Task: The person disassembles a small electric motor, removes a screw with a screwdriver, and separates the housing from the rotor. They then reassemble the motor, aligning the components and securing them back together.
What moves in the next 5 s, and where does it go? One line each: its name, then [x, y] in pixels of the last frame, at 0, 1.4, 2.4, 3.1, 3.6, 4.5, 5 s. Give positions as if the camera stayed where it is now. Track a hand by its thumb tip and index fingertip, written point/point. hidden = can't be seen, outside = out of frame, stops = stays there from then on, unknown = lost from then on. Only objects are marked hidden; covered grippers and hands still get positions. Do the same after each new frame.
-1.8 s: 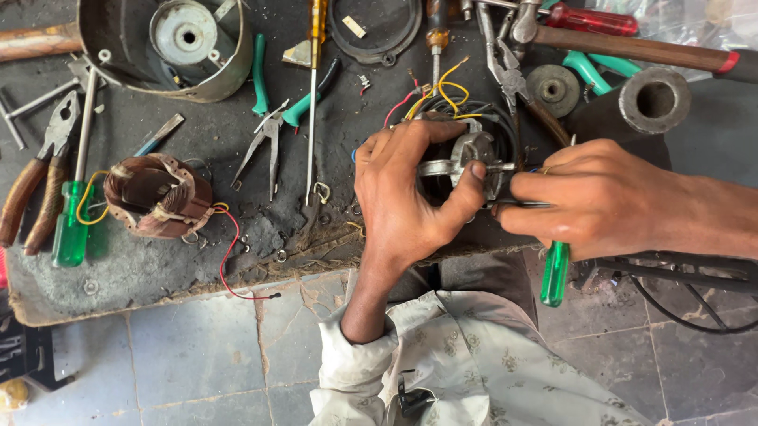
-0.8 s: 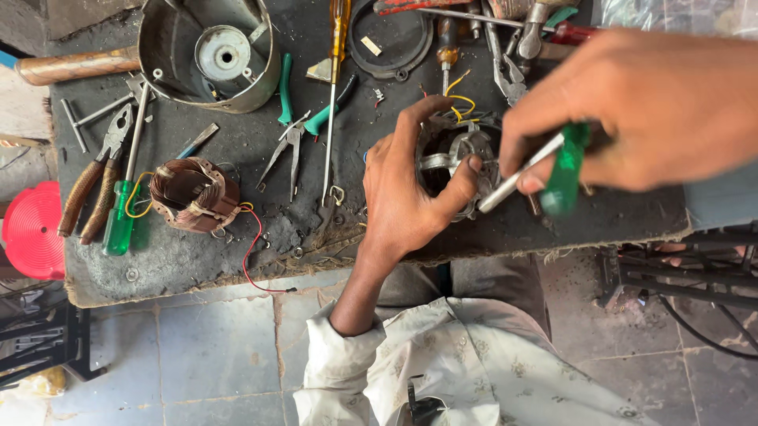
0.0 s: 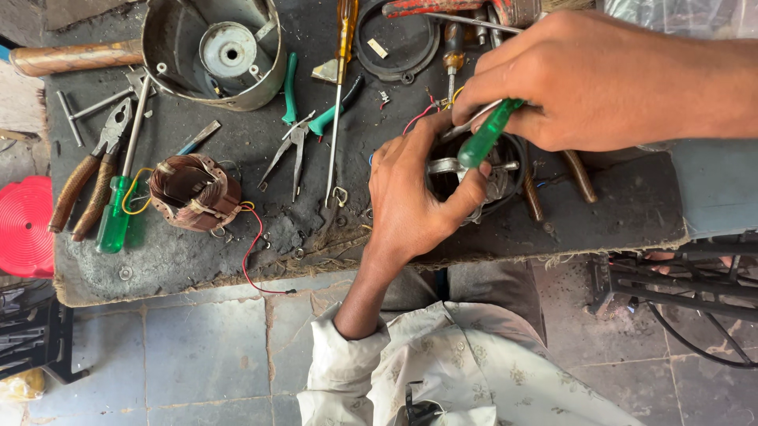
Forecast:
small electric motor with coloured wires: [456, 168] [455, 163] [465, 166] [465, 164] [467, 166] [475, 162] [430, 175]
small green-handled screwdriver: [489, 133] [507, 101] [595, 241] [575, 163] [562, 258] [560, 276] [562, 217]
steel T-handle socket wrench: [471, 122] hidden [541, 194] [501, 203] [497, 202] hidden hidden
left hand: [482, 171]/[457, 119] [484, 165]/[437, 95] [486, 163]/[467, 136] [487, 164]/[469, 137] [490, 165]/[474, 130] [503, 171]/[461, 130] [670, 276]/[663, 182]
right hand: [509, 127]/[471, 109] [466, 136]/[480, 127] [553, 215]/[542, 192] [539, 215]/[508, 203] [537, 207]/[510, 207] [533, 214]/[525, 205] [533, 215]/[534, 211]

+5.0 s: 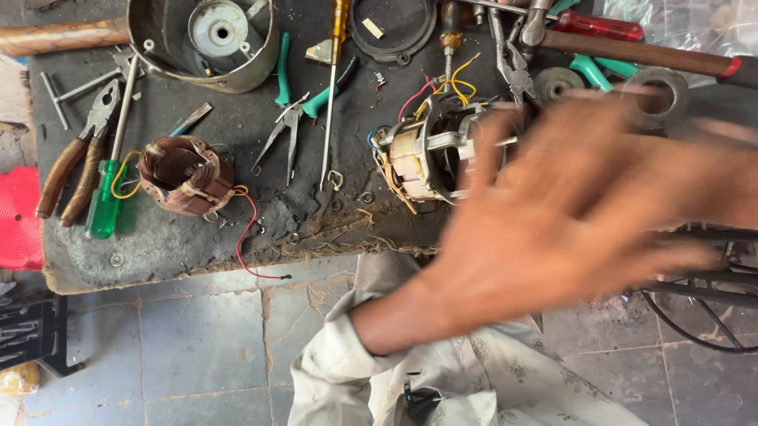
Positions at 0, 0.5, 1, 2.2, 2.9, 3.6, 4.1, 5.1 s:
small electric motor with coloured wires: [438, 154] [438, 154] [438, 154] [458, 151] [438, 146] [431, 153] [434, 153] [435, 144]
small green-handled screwdriver: [562, 200] [566, 140] hidden [548, 252] [533, 261] [530, 160] [537, 177] [538, 184]
steel T-handle socket wrench: hidden hidden hidden hidden [496, 197] [478, 154] [462, 117] hidden
left hand: [674, 257]/[671, 159] [746, 253]/[743, 213] [624, 225]/[592, 117] [438, 127]/[464, 119] [417, 112]/[450, 104] [419, 111]/[437, 93] [420, 112]/[441, 98] [407, 115]/[442, 97]
right hand: [532, 200]/[533, 195] [547, 204]/[542, 195] [525, 195]/[513, 186] [520, 213]/[521, 201] [575, 223]/[526, 216] [530, 113]/[483, 107] [503, 118]/[477, 102] [525, 108]/[499, 91]

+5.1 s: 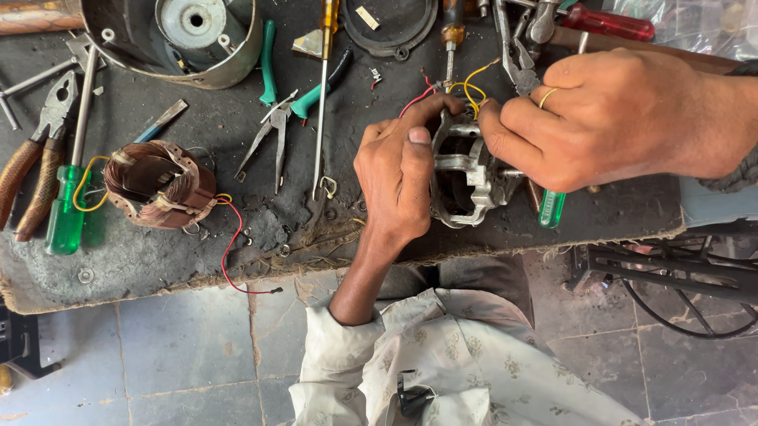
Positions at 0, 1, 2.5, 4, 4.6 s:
small electric motor with coloured wires: [450, 172] [455, 181] [468, 171] [462, 188] [470, 184]
small green-handled screwdriver: [552, 206] [620, 239] hidden [520, 33] [476, 75]
steel T-handle socket wrench: hidden [535, 156] hidden hidden [529, 53]
left hand: [415, 131]/[451, 105] [433, 121]/[456, 110] [437, 122]/[456, 112] [413, 151]/[441, 125] [436, 150]/[454, 126]
right hand: [542, 120]/[516, 101] [581, 158]/[561, 121] [521, 219]/[533, 193] [533, 73]/[535, 35] [478, 242]/[531, 119]

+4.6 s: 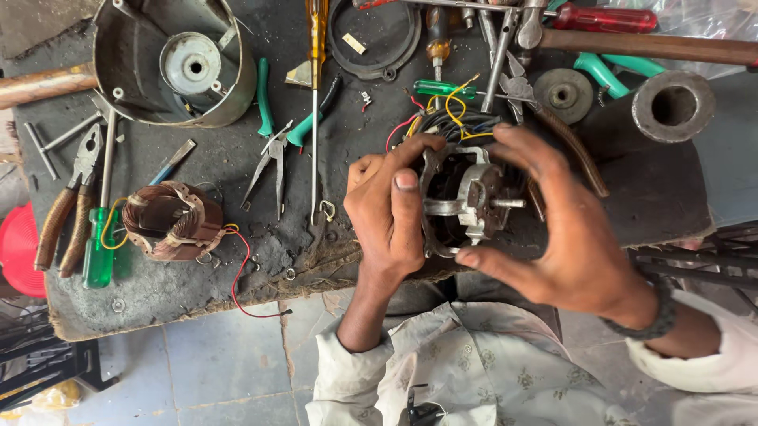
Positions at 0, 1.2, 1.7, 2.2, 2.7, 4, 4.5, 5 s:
small electric motor with coloured wires: [450, 201] [458, 201] [446, 213] [447, 216] [442, 215] [411, 197] [406, 207] [411, 205]
left hand: [407, 172]/[433, 142] [424, 188]/[442, 156] [408, 194]/[408, 160] [364, 206]/[379, 183] [393, 231]/[373, 180] [368, 189]/[346, 167] [347, 192]/[351, 168] [358, 180]/[363, 158]
right hand: [467, 259]/[509, 128] [465, 251]/[524, 120] [475, 254]/[491, 165] [488, 252]/[503, 171] [483, 249]/[502, 157] [428, 249]/[476, 191] [414, 260]/[469, 197] [410, 260]/[465, 203]

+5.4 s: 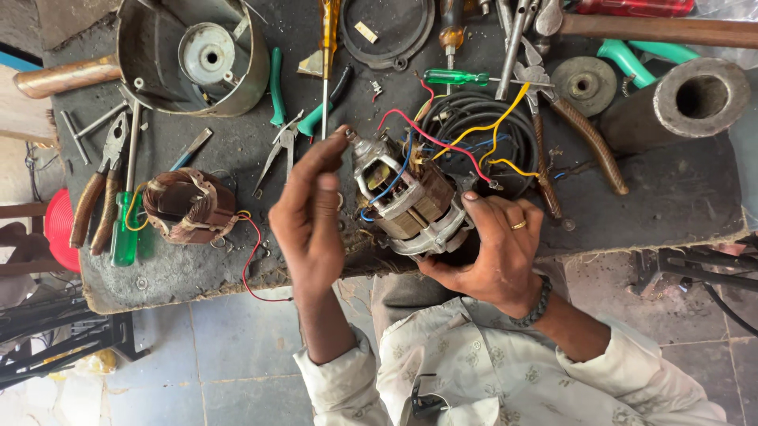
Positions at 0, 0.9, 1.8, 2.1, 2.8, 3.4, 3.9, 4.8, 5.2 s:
small electric motor with coloured wires: [411, 199] [395, 200] [381, 191] [380, 190] [383, 189] [410, 192] [415, 175] [444, 174] [444, 180]
small carbon brush with spring: hidden hidden hidden hidden hidden [595, 175] [551, 166] [469, 150] [504, 161]
left hand: [329, 177]/[327, 141] [399, 214]/[323, 174] [367, 185]/[320, 137] [371, 183]/[325, 141] [381, 183]/[322, 133] [449, 195]/[375, 148] [462, 200]/[355, 137] [480, 198]/[410, 141] [471, 204]/[414, 140]
right hand: [418, 251]/[472, 195] [420, 253]/[452, 198] [517, 230]/[527, 220] [582, 204]/[590, 195] [557, 169]/[562, 154] [623, 177]/[654, 166] [462, 201]/[460, 186] [476, 168]/[477, 150] [480, 145]/[476, 137]

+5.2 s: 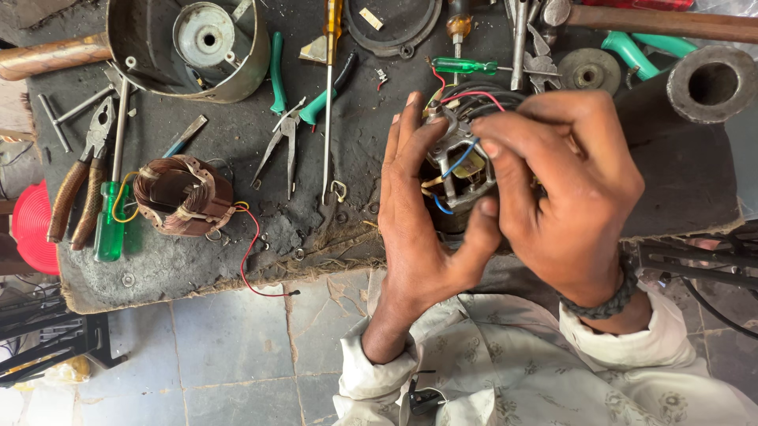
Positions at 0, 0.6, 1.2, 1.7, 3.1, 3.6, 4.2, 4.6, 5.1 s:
small electric motor with coloured wires: [459, 172] [469, 183] [460, 187] [423, 182] [410, 188] [422, 186] stops
small carbon brush with spring: [520, 152] [572, 170] [603, 149] [565, 142] hidden hidden hidden hidden hidden
left hand: [487, 195]/[430, 130] [440, 166]/[442, 134] [397, 164]/[416, 141] [351, 158]/[365, 128] [327, 200]/[339, 124] [373, 197]/[344, 126] [379, 192]/[354, 129] [349, 193]/[364, 127] [346, 200]/[366, 123]
right hand: [496, 136]/[493, 127] [563, 172]/[585, 147] [605, 158]/[619, 152] [572, 149]/[579, 139] [560, 144]/[562, 138] [561, 143]/[563, 140] [561, 150]/[563, 139] stops

